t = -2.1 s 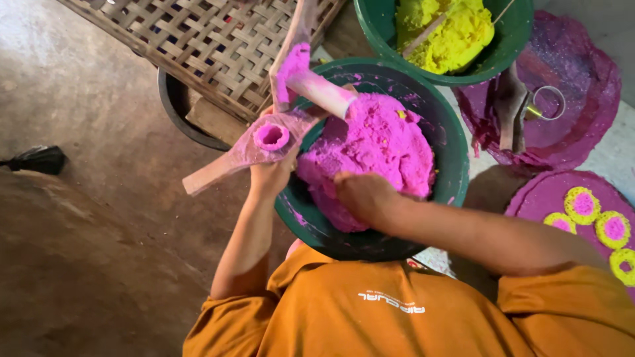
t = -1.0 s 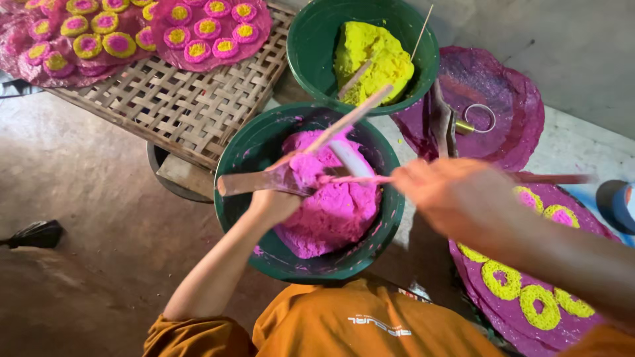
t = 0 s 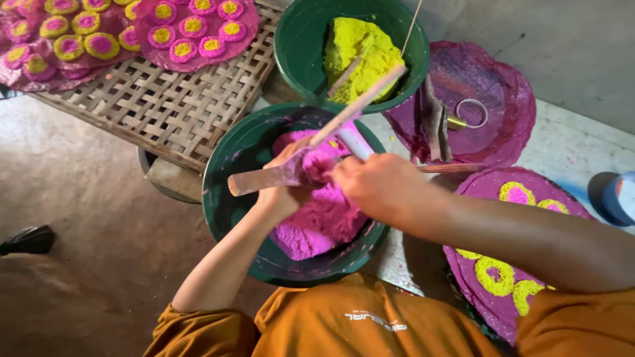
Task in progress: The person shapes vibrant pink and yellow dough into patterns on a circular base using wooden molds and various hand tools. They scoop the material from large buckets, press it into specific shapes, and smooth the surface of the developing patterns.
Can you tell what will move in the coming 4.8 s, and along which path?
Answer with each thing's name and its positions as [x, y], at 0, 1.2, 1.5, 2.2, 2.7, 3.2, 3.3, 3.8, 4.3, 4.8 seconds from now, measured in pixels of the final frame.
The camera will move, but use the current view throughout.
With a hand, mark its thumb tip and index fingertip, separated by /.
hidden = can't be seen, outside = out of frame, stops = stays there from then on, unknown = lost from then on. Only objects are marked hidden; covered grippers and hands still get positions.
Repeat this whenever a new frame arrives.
wooden dough press with pink-stained plunger: [306, 164] [282, 96] [491, 212] [621, 299] outside [579, 274] [586, 279] outside outside outside
pink-stained wooden spatula: [422, 170] [344, 183] [338, 182] stops
left hand: [323, 175]/[314, 140] [293, 133]/[291, 118] [421, 239]/[436, 223] [548, 317]/[568, 294] [536, 208]/[585, 188] [487, 188]/[511, 194] [497, 192]/[515, 195] [559, 199]/[593, 202] [555, 206]/[572, 211] [575, 170]/[599, 176]
right hand: [348, 184]/[343, 173] [352, 198]/[343, 164] [572, 193]/[579, 126] [597, 328]/outside outside/[588, 341] [598, 321]/[562, 349] [604, 320]/[568, 350] outside outside outside/[616, 320]

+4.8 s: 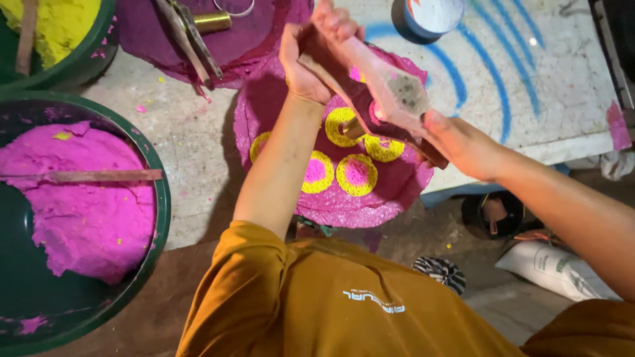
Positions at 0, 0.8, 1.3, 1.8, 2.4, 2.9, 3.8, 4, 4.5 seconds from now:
wooden dough press with pink-stained plunger: [385, 99] [400, 104] [409, 109] [421, 82] [398, 65] outside [258, 22] stops
round magenta mesh sheet with nine dough rounds: [339, 131] [339, 131] [339, 131] [339, 131] [339, 131] [339, 131] [339, 131] [325, 148] [334, 149]
left hand: [301, 23]/[321, 18] [320, 33]/[340, 22] [349, 47]/[358, 48] outside/[366, 1] outside [198, 131]/[212, 121] [241, 132]/[235, 115] [241, 131]/[233, 115] [255, 123]/[244, 107]
right hand: [434, 115]/[414, 147] [452, 128]/[424, 162] [448, 131]/[446, 166] [467, 100]/[451, 138] [428, 88]/[424, 112] [318, 6]/[345, 5] [431, 180]/[433, 171] [402, 154]/[405, 145] [402, 132]/[409, 122]

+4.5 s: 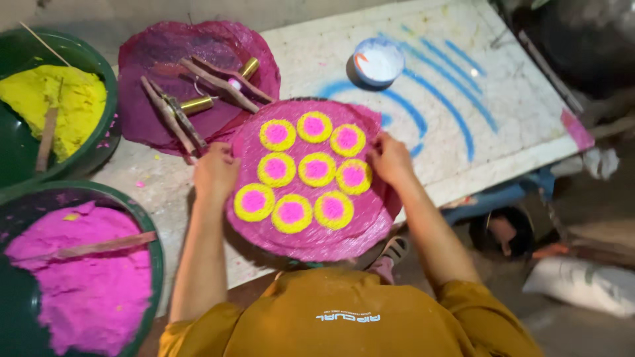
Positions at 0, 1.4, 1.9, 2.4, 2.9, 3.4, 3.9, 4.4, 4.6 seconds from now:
round magenta mesh sheet with nine dough rounds: [308, 174] [484, 65] [481, 42] stops
white plastic ring mold: [206, 84] [206, 84] [206, 84] [206, 84] [206, 84] [222, 74] [243, 113] [274, 173] [279, 180]
left hand: [239, 162]/[229, 150] [457, 42]/[455, 27] [342, 157]/[329, 147] [273, 219]/[249, 218] [248, 191]/[232, 177] [233, 94]/[226, 82] [210, 72]/[205, 54] [278, 190]/[283, 180] [253, 219]/[250, 206]
right hand: [369, 150]/[374, 141] [572, 56]/[565, 56] [511, 132]/[511, 145] [430, 137]/[421, 125] [349, 172]/[348, 172] [391, 184]/[385, 184] [404, 197]/[397, 193] [349, 186]/[347, 187] [309, 227]/[307, 228]

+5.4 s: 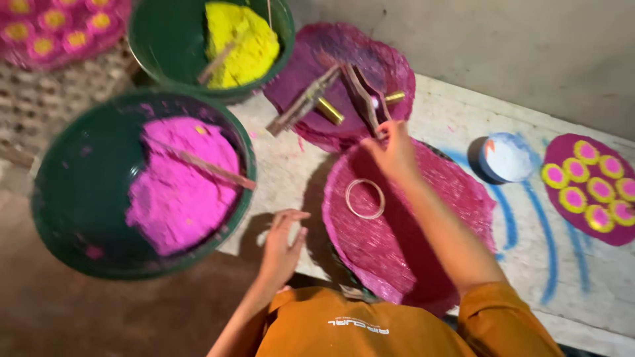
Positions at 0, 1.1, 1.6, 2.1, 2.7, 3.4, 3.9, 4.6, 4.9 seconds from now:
wooden dough press with pink-stained plunger: [369, 99] [433, 176] [380, 174] [378, 179] [377, 179] [484, 235] [379, 254] [236, 290] [269, 201]
white plastic ring mold: [365, 198] [349, 184] [362, 189] [362, 189] [362, 189] [359, 185] [384, 147] stops
left hand: [304, 230]/[306, 216] [354, 158]/[351, 146] [320, 104]/[339, 120] [320, 120]/[338, 135] [322, 122]/[336, 137] [364, 207]/[353, 148] [370, 291]/[410, 257] [177, 271]/[195, 256] [183, 219]/[222, 218]
right hand: [363, 145]/[380, 131] [459, 204]/[418, 205] [413, 181]/[417, 219] [405, 186]/[406, 207] [404, 189]/[408, 212] [500, 285]/[453, 274] [406, 308]/[434, 288] [291, 333]/[316, 301] [346, 165]/[341, 162]

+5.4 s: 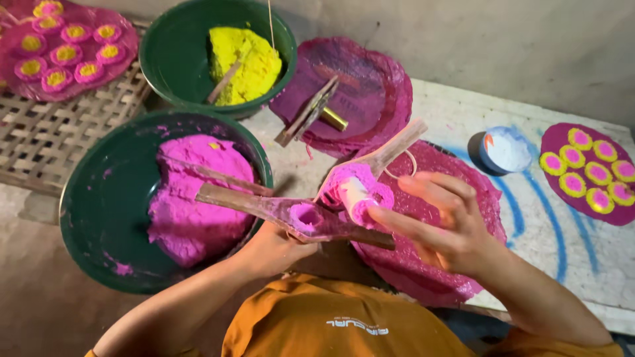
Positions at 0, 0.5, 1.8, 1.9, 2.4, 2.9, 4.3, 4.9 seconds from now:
wooden dough press with pink-stained plunger: [332, 206] [279, 201] [100, 137] [96, 136] [173, 166] [171, 139] [172, 156] [143, 125]
pink-stained wooden spatula: [218, 177] [218, 177] [198, 239] [179, 237] [240, 164] [174, 159] [230, 177] [158, 164]
left hand: [316, 246]/[322, 232] [283, 237]/[283, 221] [119, 147]/[105, 129] [118, 147]/[96, 125] [179, 188]/[174, 154] [179, 161]/[160, 126] [184, 174]/[181, 139] [150, 139]/[144, 115]
right hand: [408, 220]/[382, 216] [360, 200]/[316, 191] [204, 244]/[193, 237] [189, 239]/[177, 238] [194, 187]/[193, 179] [189, 186]/[171, 153] [171, 178]/[172, 167] [168, 187]/[164, 162]

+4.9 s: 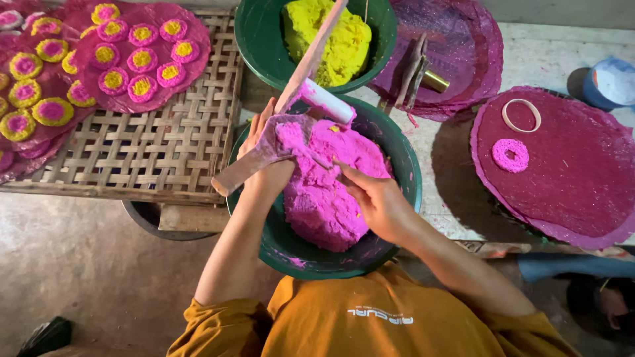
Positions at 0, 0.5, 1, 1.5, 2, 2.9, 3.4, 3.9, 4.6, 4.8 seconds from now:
wooden dough press with pink-stained plunger: [290, 124] [269, 94] [457, 193] [580, 232] outside outside [629, 158] [587, 134] [575, 133] [591, 131]
pink-stained wooden spatula: [325, 164] [332, 187] [340, 199] [348, 212] stops
white plastic ring mold: [521, 115] [521, 115] [521, 115] [521, 115] [547, 118] [537, 149] [559, 154] stops
left hand: [299, 137]/[290, 113] [277, 119]/[266, 87] [404, 234]/[417, 227] [559, 256]/[563, 239] [544, 129]/[543, 98] [524, 175]/[540, 159] [571, 99]/[597, 81] [511, 84]/[525, 79] [509, 79]/[523, 78] [523, 84]/[538, 84]
right hand: [347, 185]/[338, 160] [346, 206]/[336, 186] [552, 164]/[498, 109] [624, 254]/outside outside/[628, 182] outside outside/[623, 206] outside/[619, 190] [625, 147]/[603, 185] outside/[622, 178]

